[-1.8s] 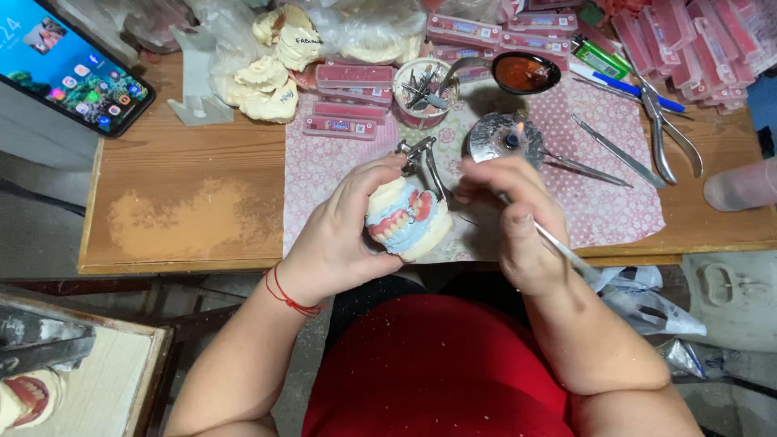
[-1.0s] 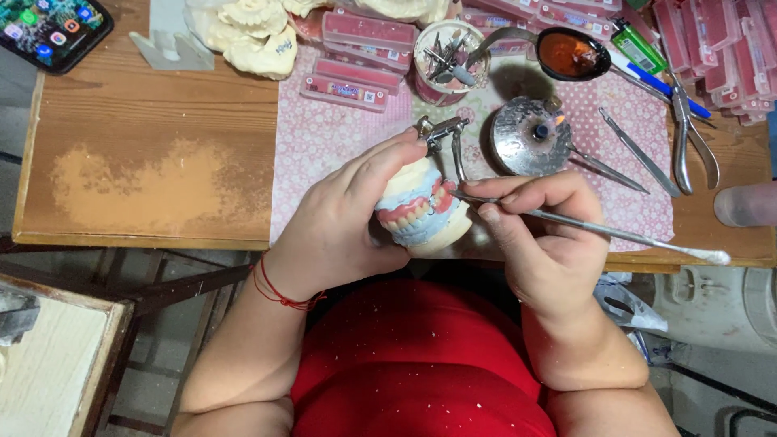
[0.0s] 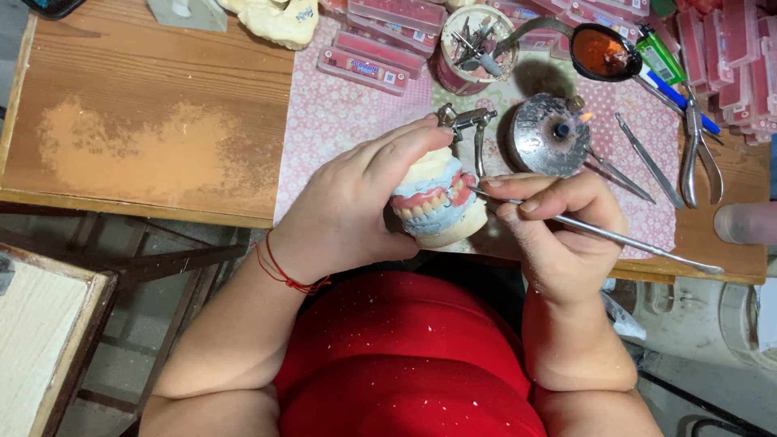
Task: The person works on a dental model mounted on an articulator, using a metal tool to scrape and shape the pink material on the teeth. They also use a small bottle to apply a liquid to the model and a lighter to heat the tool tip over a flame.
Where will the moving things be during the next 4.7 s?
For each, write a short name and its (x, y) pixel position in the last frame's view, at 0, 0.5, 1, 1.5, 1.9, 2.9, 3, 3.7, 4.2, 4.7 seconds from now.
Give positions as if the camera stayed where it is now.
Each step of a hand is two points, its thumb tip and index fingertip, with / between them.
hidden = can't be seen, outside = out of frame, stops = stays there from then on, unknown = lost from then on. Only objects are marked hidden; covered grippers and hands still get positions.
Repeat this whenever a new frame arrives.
long metal wax spatula: (595, 231) (590, 231) (572, 253) (549, 249) (547, 250) (534, 273) (531, 274) (558, 237) outside outside
right hand: (507, 210)/(539, 215) (507, 212)/(537, 215) (494, 222)/(521, 230) (493, 229)/(520, 235) (490, 233)/(519, 238) (473, 241)/(502, 255) (468, 241)/(499, 258) (518, 232)/(548, 227) (679, 43)/(745, 54) (718, 37)/(772, 48)

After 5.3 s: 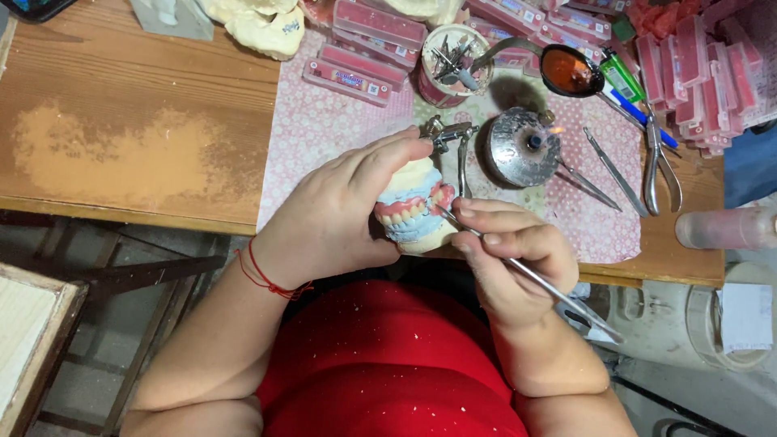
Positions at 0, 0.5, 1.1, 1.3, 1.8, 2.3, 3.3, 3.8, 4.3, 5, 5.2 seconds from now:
dental model on metal articulator: (416, 199) (417, 200) (414, 198) (414, 198) (412, 198) (411, 199) (421, 196) (420, 197) (420, 200) (466, 173) (474, 177)
long metal wax spatula: (528, 272) (536, 259) (522, 258) (520, 257) (517, 255) (517, 254) (711, 39) (711, 29) (626, 146) (608, 163) (608, 163)
small plastic bottle with metal nozzle: (728, 228) (728, 228) (728, 228) (728, 228) (728, 228) (728, 228) (728, 228) (728, 228) (728, 228) outside (662, 254)
left hand: (399, 240)/(423, 149) (391, 240)/(422, 149) (391, 235)/(419, 147) (392, 238)/(419, 147) (390, 238)/(419, 147) (386, 237)/(418, 146) (386, 246)/(423, 146) (384, 246)/(423, 146) (388, 251)/(420, 146) (453, 231)/(474, 110) (457, 244)/(482, 129)
right hand: (459, 242)/(495, 248) (470, 226)/(502, 233) (462, 224)/(496, 236) (461, 227)/(494, 236) (463, 227)/(492, 236) (458, 230)/(488, 237) (639, 54)/(705, 32) (664, 34)/(639, 43) (621, 154)/(631, 150) (703, 233)/(776, 239) (574, 263)/(630, 228)

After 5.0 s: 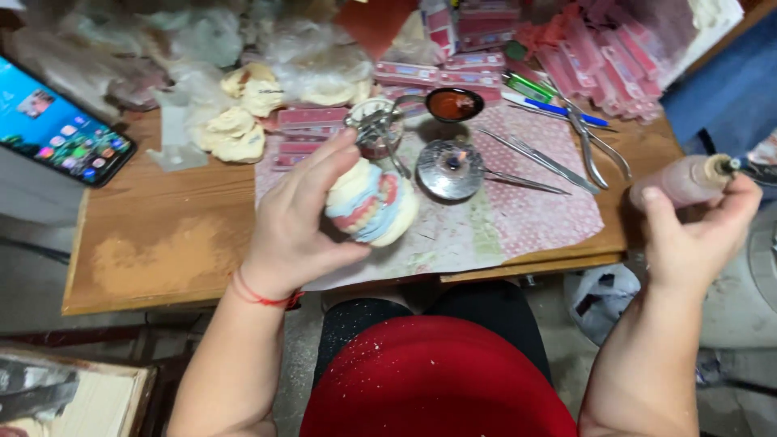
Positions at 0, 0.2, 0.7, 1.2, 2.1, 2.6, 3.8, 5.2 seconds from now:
dental model on metal articulator: (370, 197) (379, 198) (372, 201) (375, 204) (338, 218) (324, 226) (362, 207) (362, 220)
small plastic bottle with metal nozzle: (684, 182) (534, 214) (432, 236) (439, 226) (452, 218) (404, 228) (419, 244) (417, 239)
left hand: (382, 242)/(354, 154) (388, 251)/(367, 165) (378, 236)/(366, 176) (375, 229)/(367, 182) (325, 267)/(335, 171) (294, 244)/(349, 177) (380, 254)/(350, 186) (385, 266)/(352, 181)
right hand: (649, 189)/(716, 174) (519, 246)/(558, 203) (436, 278)/(455, 218) (441, 261)/(463, 210) (453, 257)/(479, 195) (411, 259)/(431, 206) (435, 288)/(449, 219) (434, 279)/(453, 216)

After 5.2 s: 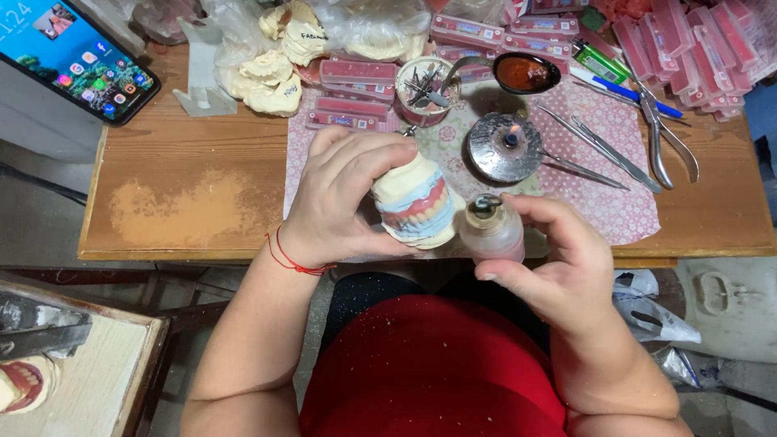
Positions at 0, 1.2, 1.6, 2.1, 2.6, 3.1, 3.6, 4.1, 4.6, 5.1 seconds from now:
dental model on metal articulator: (415, 198) (419, 202) (415, 192) (412, 181) (420, 197) (417, 193) (431, 207) (434, 219) (432, 228) (434, 234)
small plastic bottle with metal nozzle: (492, 231) (514, 217) (518, 216) (483, 232) (500, 224) (491, 232) (497, 207) (515, 203) (518, 209) (487, 226)
left hand: (434, 251)/(410, 153) (437, 256)/(415, 146) (431, 252)/(408, 148) (376, 212)/(407, 140) (364, 190)/(386, 173) (368, 186)/(412, 116) (393, 189)/(440, 112) (398, 193)/(448, 125) (403, 197)/(449, 136) (425, 193)/(458, 146)
right hand: (481, 271)/(511, 203) (501, 251)/(535, 189) (511, 248)/(540, 194) (493, 251)/(487, 194) (516, 245)/(504, 194) (503, 252)/(497, 204) (484, 245)/(529, 179) (497, 237)/(547, 176) (503, 249)/(553, 183) (473, 260)/(511, 196)

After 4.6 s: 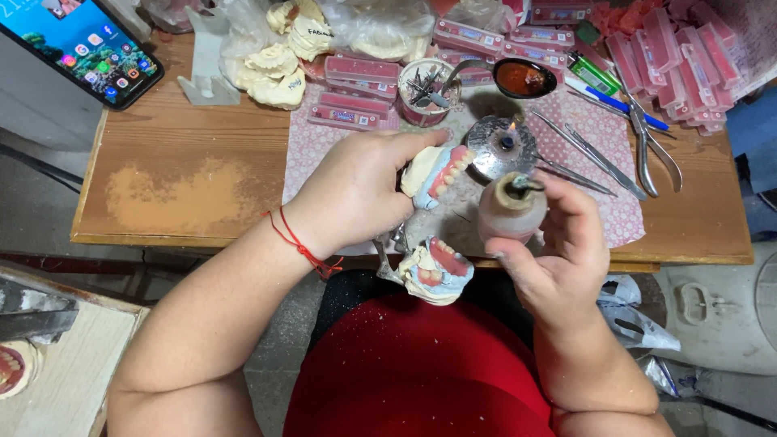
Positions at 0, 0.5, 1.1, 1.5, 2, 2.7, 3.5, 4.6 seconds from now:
dental model on metal articulator: (427, 225) (429, 230) (432, 235) (433, 236) (434, 239) (427, 245) (428, 239) (409, 195)
small plastic bottle with metal nozzle: (511, 209) (481, 223) (490, 215) (478, 220) (534, 205) (490, 209) (474, 217) (524, 214)
left hand: (401, 194)/(447, 136) (423, 190)/(456, 146) (443, 204)/(472, 159) (445, 209)/(470, 162) (442, 216)/(451, 181) (436, 223)/(441, 198) (433, 213)/(435, 187) (413, 166)/(411, 124)
right hand: (495, 246)/(544, 185) (466, 256)/(505, 195) (476, 248)/(519, 188) (464, 254)/(502, 196) (511, 233)/(560, 175) (471, 235)/(514, 179) (457, 243)/(489, 191) (509, 245)/(551, 194)

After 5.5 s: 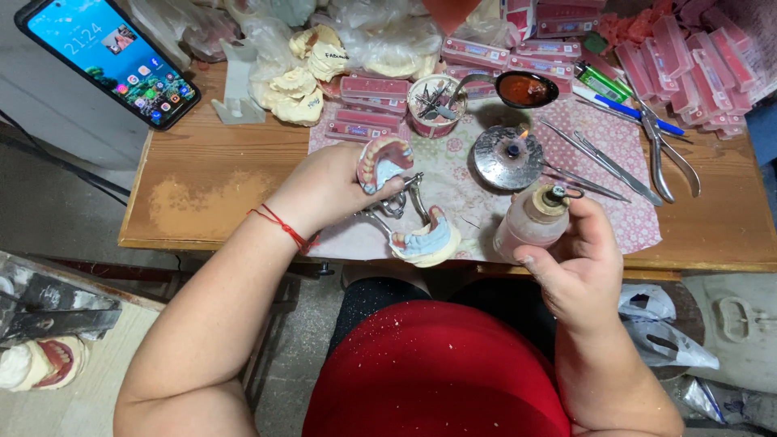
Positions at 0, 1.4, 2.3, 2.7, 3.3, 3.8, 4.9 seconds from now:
dental model on metal articulator: (404, 203) (417, 115) (411, 126) (395, 116) (395, 109) (385, 105) (345, 131)
small plastic bottle with metal nozzle: (532, 222) (408, 218) (394, 234) (400, 223) (395, 214) (397, 208) (743, 172)
left hand: (405, 183)/(381, 179) (405, 130)/(373, 75) (391, 137)/(357, 82) (384, 130)/(354, 82) (359, 101)/(345, 68) (380, 118)/(341, 73) (347, 123)/(339, 89)
right hand: (526, 253)/(565, 198) (403, 264)/(424, 187) (389, 276)/(402, 200) (393, 262)/(413, 193) (386, 251)/(404, 189) (391, 248)/(414, 181) (722, 183)/outside

